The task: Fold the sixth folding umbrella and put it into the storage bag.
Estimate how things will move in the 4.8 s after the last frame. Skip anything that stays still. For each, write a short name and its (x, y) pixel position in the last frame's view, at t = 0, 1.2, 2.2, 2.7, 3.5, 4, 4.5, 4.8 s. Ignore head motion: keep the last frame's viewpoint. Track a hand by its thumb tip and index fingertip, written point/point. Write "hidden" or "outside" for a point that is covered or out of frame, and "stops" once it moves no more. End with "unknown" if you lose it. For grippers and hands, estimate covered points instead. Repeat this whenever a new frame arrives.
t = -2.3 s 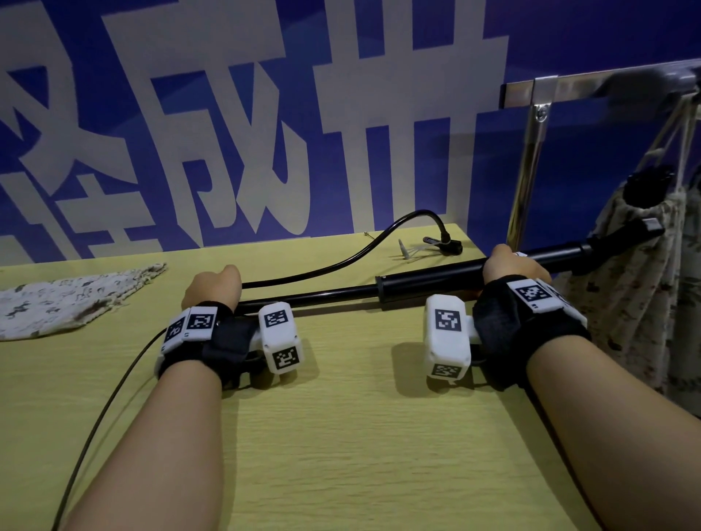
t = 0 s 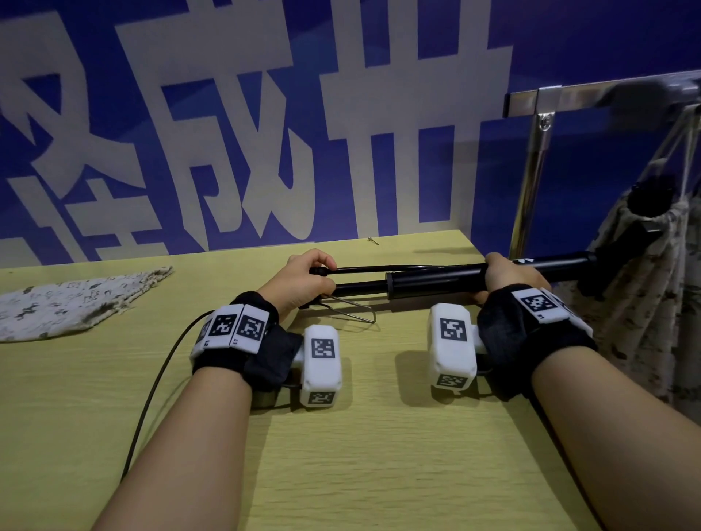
black hand air pump with hose: (460, 279) (462, 279) (463, 273) (450, 271) (386, 252) (331, 247) (312, 286) (306, 294)
left hand: (329, 288)/(338, 272) (342, 285)/(352, 262) (349, 271)/(367, 263) (355, 312)/(363, 280) (299, 287)/(300, 255) (251, 283)/(258, 257) (225, 299)/(245, 276) (276, 289)/(305, 284)
right hand: (487, 254)/(501, 269) (483, 252)/(500, 271) (444, 256)/(467, 273) (428, 253)/(456, 264) (464, 210)/(461, 219) (428, 272)/(444, 194) (447, 267)/(445, 242) (434, 256)/(425, 246)

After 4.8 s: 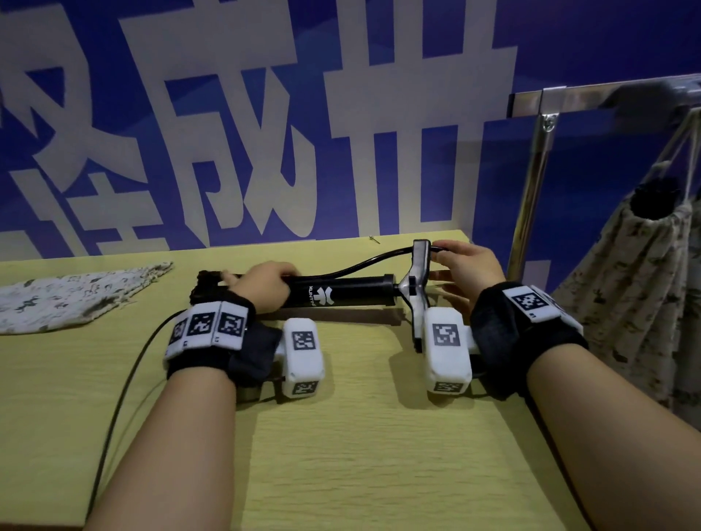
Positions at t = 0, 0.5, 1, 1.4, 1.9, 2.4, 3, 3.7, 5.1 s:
black hand air pump with hose: (307, 291) (308, 293) (298, 291) (296, 292) (286, 299) (283, 297) (294, 274) (327, 251) (251, 300)
left hand: (276, 285)/(306, 281) (353, 281)/(363, 250) (341, 278)/(360, 272) (363, 280)/(379, 279) (380, 269)/(381, 282) (377, 270)/(373, 276) (361, 242)/(373, 233) (366, 239)/(367, 245) (426, 247)/(429, 248)
right hand: (435, 256)/(427, 245) (412, 250)/(410, 256) (408, 284)/(402, 286) (392, 279)/(399, 297) (397, 272)/(407, 283) (396, 274)/(403, 292) (415, 250)/(405, 262) (430, 242)/(420, 255) (453, 244)/(439, 262)

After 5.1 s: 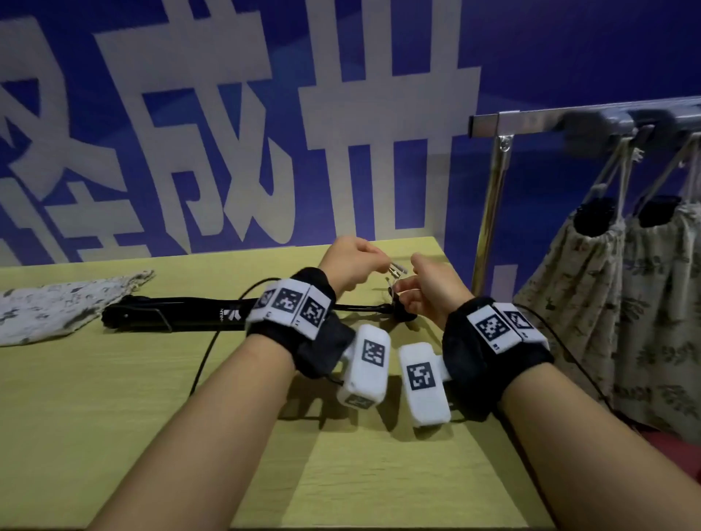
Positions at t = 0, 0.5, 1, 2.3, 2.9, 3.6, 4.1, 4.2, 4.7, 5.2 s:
small metal inflation needle: hidden (416, 299) (429, 279) (411, 266) (408, 276) (405, 278) (407, 274) stops
left hand: (388, 263)/(390, 263) (402, 279)/(404, 281) (413, 292)/(407, 297) (398, 267)/(411, 276) (392, 281)/(408, 288) (388, 286)/(400, 289) (393, 281)/(402, 286) (392, 273)/(400, 282) (391, 271)/(403, 274) (391, 273)/(406, 276)
right hand: (414, 259)/(400, 275) (416, 284)/(410, 286) (441, 279)/(439, 277) (422, 265)/(416, 268) (416, 278)/(412, 283) (417, 284)/(408, 291) (421, 278)/(411, 284) (418, 277)/(410, 285) (414, 273)/(408, 278) (417, 271)/(409, 277)

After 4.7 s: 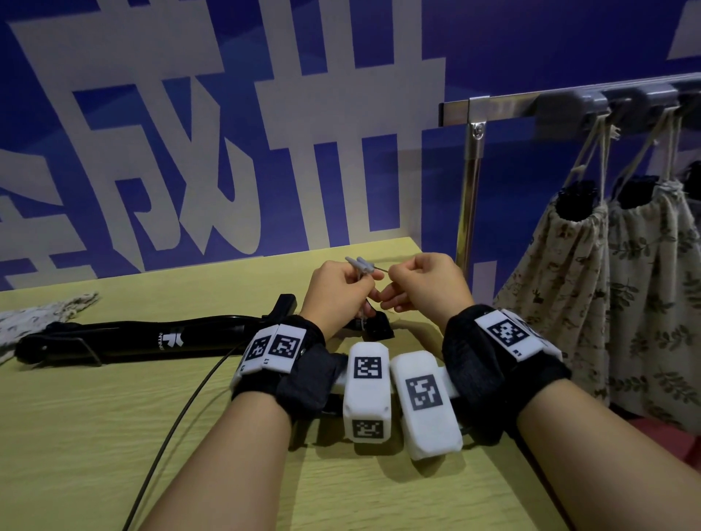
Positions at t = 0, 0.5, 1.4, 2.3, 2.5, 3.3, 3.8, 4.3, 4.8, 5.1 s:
black hand air pump with hose: (163, 339) (165, 339) (165, 339) (165, 339) (161, 339) (157, 338) (166, 331) (172, 328) stops
small metal inflation needle: (382, 269) (384, 270) (382, 273) (382, 270) (383, 269) (383, 280) (386, 287) (387, 291) hidden hidden
left hand: (369, 272)/(383, 274) (370, 275)/(386, 277) (369, 272)/(385, 277) (365, 278)/(374, 289) (362, 279)/(370, 288) (366, 286)/(375, 304) (372, 280)/(376, 300) (380, 288)/(388, 303) (375, 297)/(377, 315) (373, 301)/(376, 319)
right hand: (395, 272)/(389, 278) (398, 270)/(390, 277) (396, 275)/(389, 282) (394, 266)/(390, 273) (395, 266)/(389, 274) (393, 300)/(385, 307) (389, 299)/(388, 298) (389, 295)/(380, 299) (370, 294)/(373, 294) (377, 297)/(378, 297)

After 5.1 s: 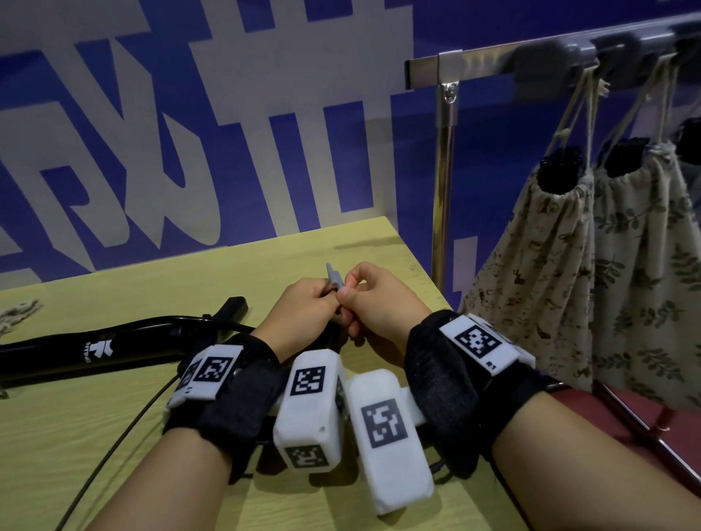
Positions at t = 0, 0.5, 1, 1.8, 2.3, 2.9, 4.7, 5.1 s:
black hand air pump with hose: (94, 349) (94, 350) (79, 352) (82, 358) (218, 337) (226, 332) (148, 326) (226, 299)
white patterned drawstring bag: (13, 315) (13, 315) (13, 315) (13, 315) (13, 315) (13, 315) (13, 315) outside
left hand: (340, 295)/(341, 317) (340, 298)/(344, 316) (334, 290)/(338, 307) (171, 345)/(188, 317) (299, 337)/(313, 302) (304, 334)/(297, 296) (2, 382)/outside (104, 364)/(91, 378)
right hand: (342, 291)/(342, 293) (347, 291)/(347, 290) (371, 286)/(359, 284) (313, 317)/(344, 321) (407, 252)/(442, 228) (310, 314)/(323, 265) (213, 340)/(244, 296) (279, 333)/(311, 297)

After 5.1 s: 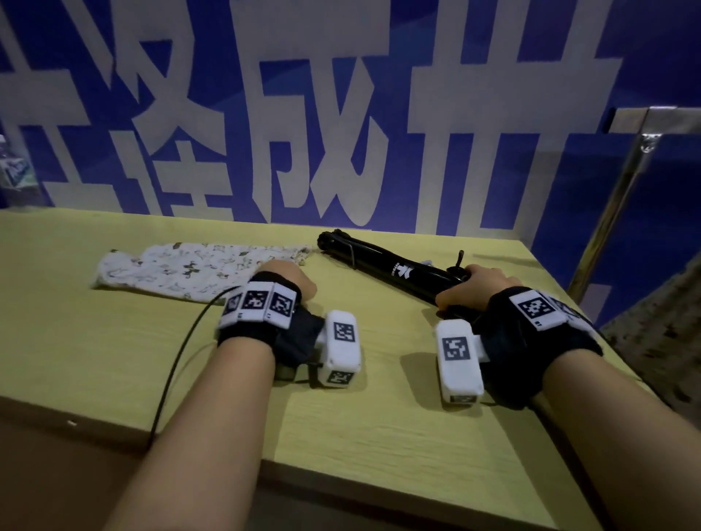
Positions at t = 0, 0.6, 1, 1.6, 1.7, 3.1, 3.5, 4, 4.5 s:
black hand air pump with hose: (394, 267) (463, 268) (473, 262) (468, 268) (463, 269) (501, 278) (510, 287) (573, 314) (583, 313)
white patterned drawstring bag: (197, 270) (316, 280) stops
left hand: (304, 286)/(292, 293) (399, 267)/(388, 275) (397, 306)/(387, 307) (464, 324)/(465, 319) (436, 307)/(448, 307) (402, 296)/(426, 299) (384, 295)/(413, 301) (400, 311)/(385, 300) (397, 243)/(385, 255)
right hand: (434, 305)/(459, 287) (500, 316)/(520, 297) (495, 305)/(525, 299) (489, 265)/(499, 291) (509, 278)/(508, 288) (479, 328)/(450, 275) (453, 331)/(434, 286) (462, 326)/(462, 299) (462, 300)/(478, 270)

